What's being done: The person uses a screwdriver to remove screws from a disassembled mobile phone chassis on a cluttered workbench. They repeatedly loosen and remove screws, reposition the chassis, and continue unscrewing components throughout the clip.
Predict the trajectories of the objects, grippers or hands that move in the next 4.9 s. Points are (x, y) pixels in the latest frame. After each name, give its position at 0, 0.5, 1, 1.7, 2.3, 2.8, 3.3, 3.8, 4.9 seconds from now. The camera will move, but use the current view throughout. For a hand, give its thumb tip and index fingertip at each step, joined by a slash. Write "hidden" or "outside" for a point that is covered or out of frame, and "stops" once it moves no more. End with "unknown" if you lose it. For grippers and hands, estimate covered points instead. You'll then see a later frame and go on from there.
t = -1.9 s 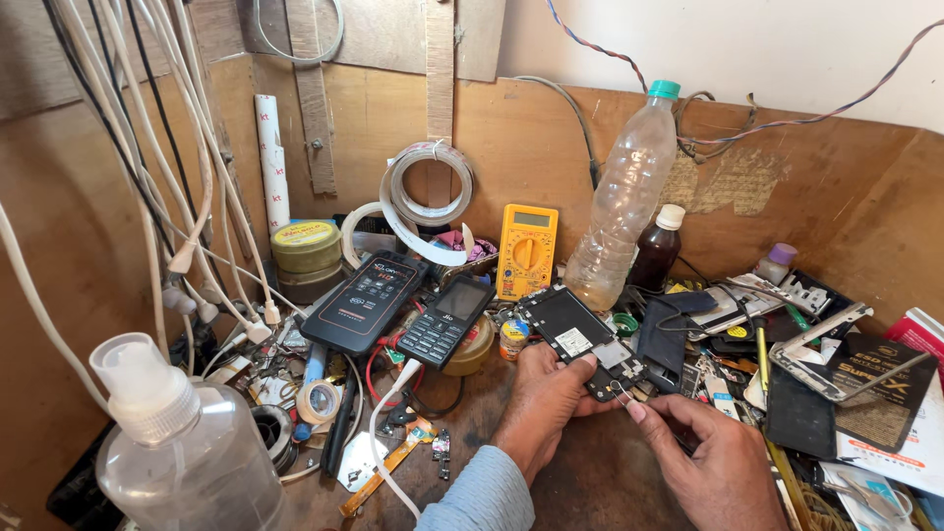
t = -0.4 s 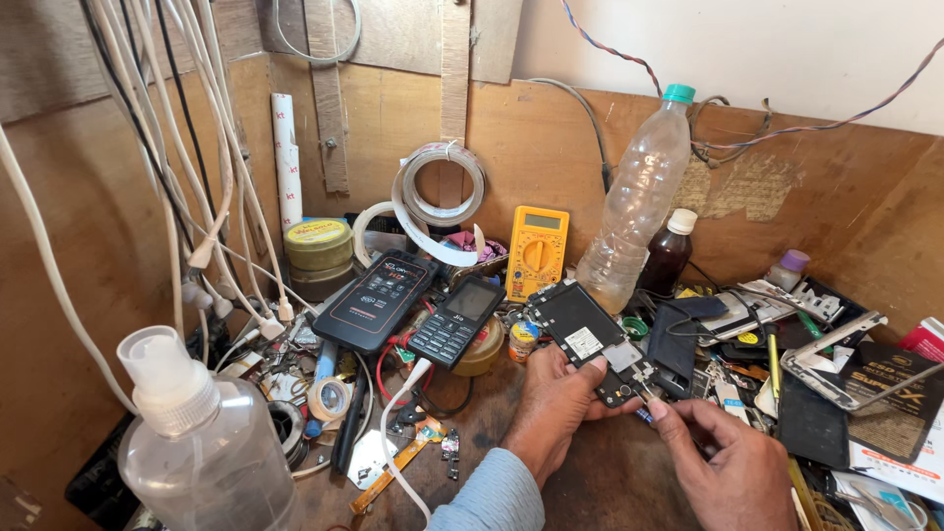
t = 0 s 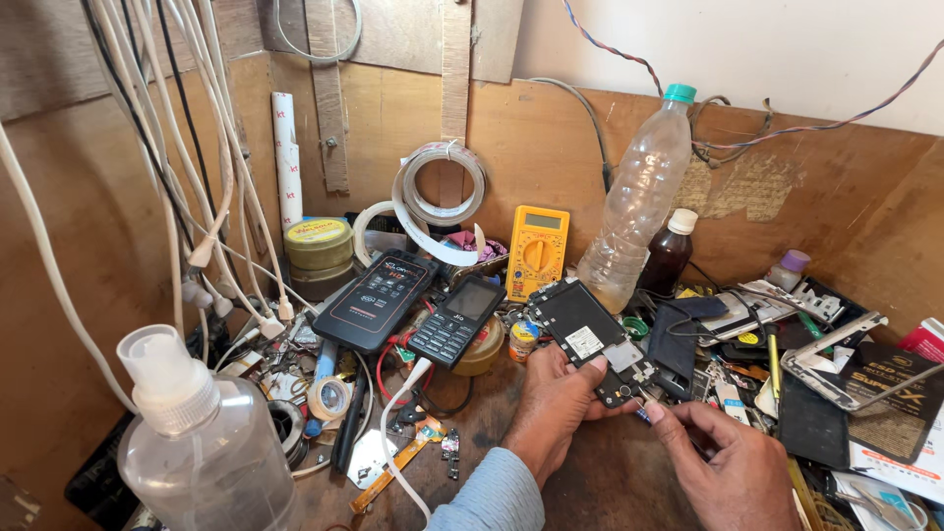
black disassembled phone chassis: (593, 341) (592, 343) (590, 340) (572, 337) (576, 331) (586, 333) (586, 335) (582, 339) (579, 329)
left hand: (605, 360)/(608, 346) (604, 364)/(601, 351) (605, 362)/(608, 352) (592, 357)/(592, 347) (596, 350)/(599, 342) (605, 344)/(602, 352) (598, 354)/(587, 364) (593, 353)/(579, 354) (596, 338)/(578, 341)
right hand: (651, 413)/(665, 427) (645, 411)/(661, 426) (635, 412)/(656, 422) (628, 402)/(646, 410) (632, 399)/(646, 403) (643, 412)/(668, 430) (639, 415)/(658, 425) (627, 412)/(645, 419) (639, 402)/(653, 412)

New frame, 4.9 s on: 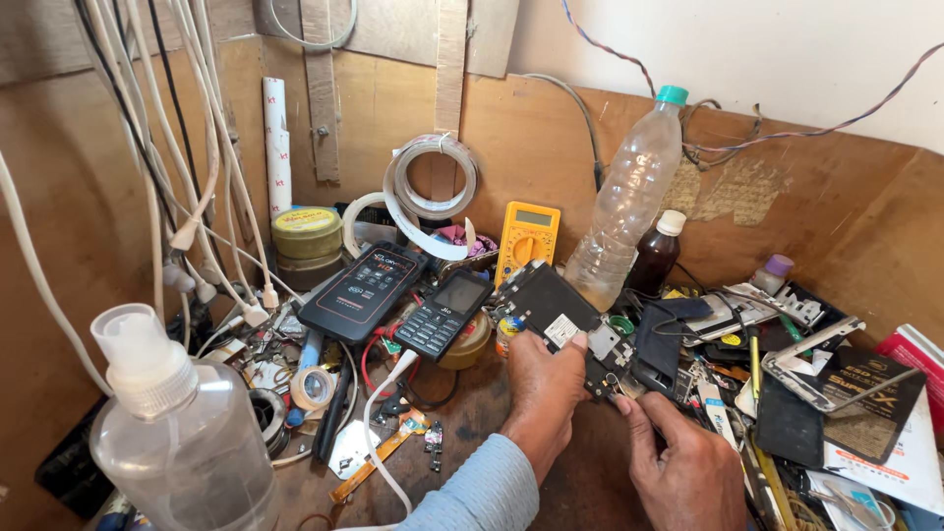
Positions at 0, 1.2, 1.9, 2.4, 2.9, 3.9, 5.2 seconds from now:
black disassembled phone chassis: (566, 326) (569, 332) (560, 331) (558, 333) (560, 334) (593, 326) (586, 337)
curved metal tweezers: (636, 409) (650, 401) (644, 408) (645, 409) (664, 403) (733, 390) (631, 409)
tiny phone component: hidden hidden hidden hidden hidden (690, 377) (601, 388)
left hand: (583, 336)/(565, 338) (586, 337)/(577, 338) (575, 336)/(562, 346) (575, 338)/(566, 342) (578, 338)/(572, 336) (616, 321)/(612, 340) (588, 371)/(601, 377)
right hand: (623, 399)/(636, 410) (634, 395)/(644, 401) (623, 396)/(641, 417) (625, 398)/(641, 404) (639, 387)/(659, 400) (709, 382)/(729, 386) (605, 408)/(627, 400)

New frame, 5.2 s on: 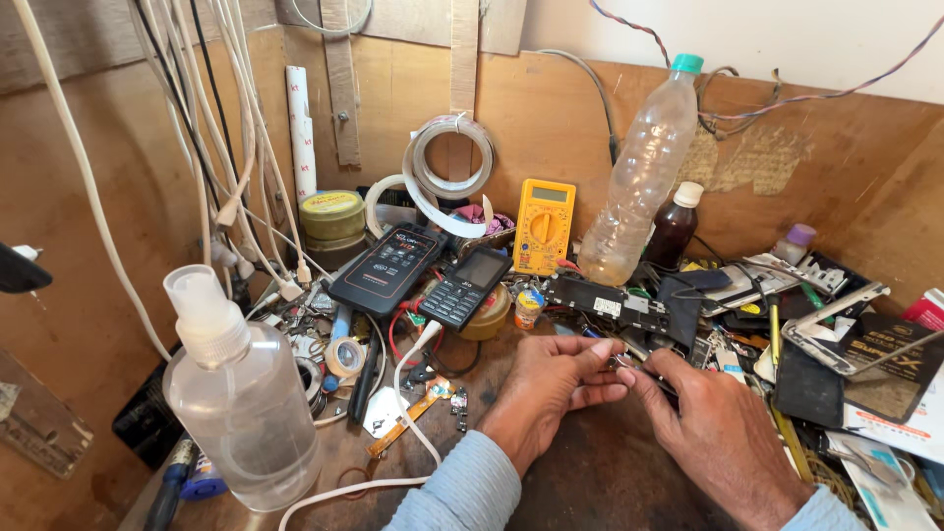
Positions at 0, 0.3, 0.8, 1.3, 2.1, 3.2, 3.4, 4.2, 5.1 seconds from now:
curved metal tweezers: (649, 378) (648, 377) (661, 383) (660, 395) (659, 421) stops
tiny phone component: (619, 360) (616, 364) (618, 366) hidden hidden (607, 327) (610, 332) (609, 341) (609, 350)
left hand: (606, 344)/(619, 350) (608, 351)/(613, 343) (609, 348)/(607, 339) (587, 335)/(573, 314) (591, 293)/(567, 263) (598, 316)/(571, 288) (594, 318)/(569, 294) (600, 334)/(576, 301) (602, 343)/(573, 310)
right hand: (623, 378)/(646, 370) (622, 376)/(643, 373) (634, 374)/(639, 409) (636, 373)/(641, 408) (656, 314)/(639, 314) (626, 325)/(614, 332) (626, 329)/(614, 338) (622, 334)/(617, 349) (622, 339)/(613, 341)

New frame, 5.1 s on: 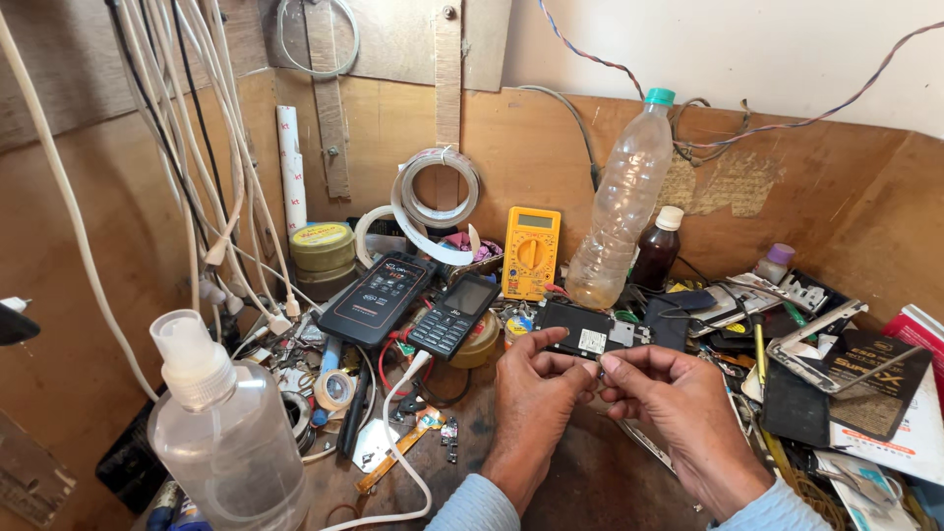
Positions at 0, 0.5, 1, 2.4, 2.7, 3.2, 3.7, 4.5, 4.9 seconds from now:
left hand: (593, 366)/(564, 333) (592, 366)/(567, 335) (587, 352)/(572, 338) (574, 347)/(564, 338) (564, 341)/(556, 332) (546, 334)/(546, 327) (545, 334)/(547, 326) (598, 333)/(592, 320) (618, 341)/(592, 352)
right hand: (613, 362)/(604, 364) (610, 373)/(603, 368) (723, 352)/(719, 350) (630, 355)/(641, 348) (625, 351)/(629, 341) (597, 331)/(601, 322) (625, 321)/(626, 317) (641, 390)/(651, 374) (662, 411)/(671, 395)

